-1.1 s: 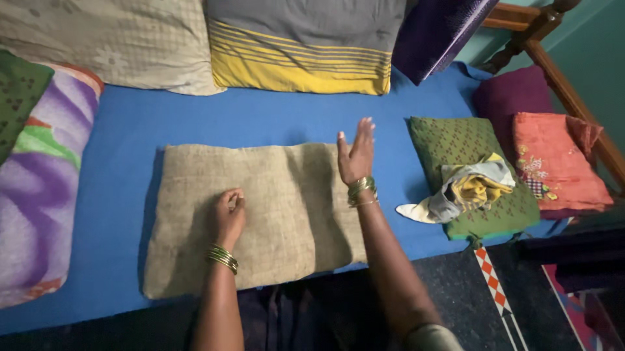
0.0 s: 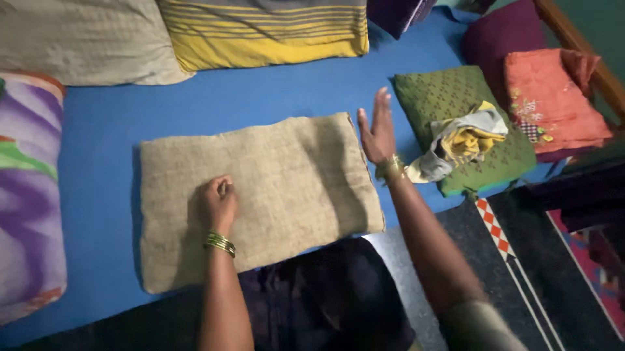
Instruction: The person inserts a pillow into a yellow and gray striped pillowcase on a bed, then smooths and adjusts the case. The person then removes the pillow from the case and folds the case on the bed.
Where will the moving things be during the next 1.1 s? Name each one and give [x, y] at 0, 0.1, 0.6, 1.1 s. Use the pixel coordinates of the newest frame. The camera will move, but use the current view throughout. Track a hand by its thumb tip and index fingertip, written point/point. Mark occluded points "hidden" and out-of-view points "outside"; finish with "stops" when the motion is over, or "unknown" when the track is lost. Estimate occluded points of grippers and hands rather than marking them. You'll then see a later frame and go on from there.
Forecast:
left hand: [231, 183]/[231, 182] [230, 183]/[230, 180] [243, 189]/[237, 183] [231, 181]/[210, 163]
right hand: [356, 119]/[376, 97] [354, 148]/[376, 120] [321, 147]/[339, 121] [277, 195]/[288, 172]

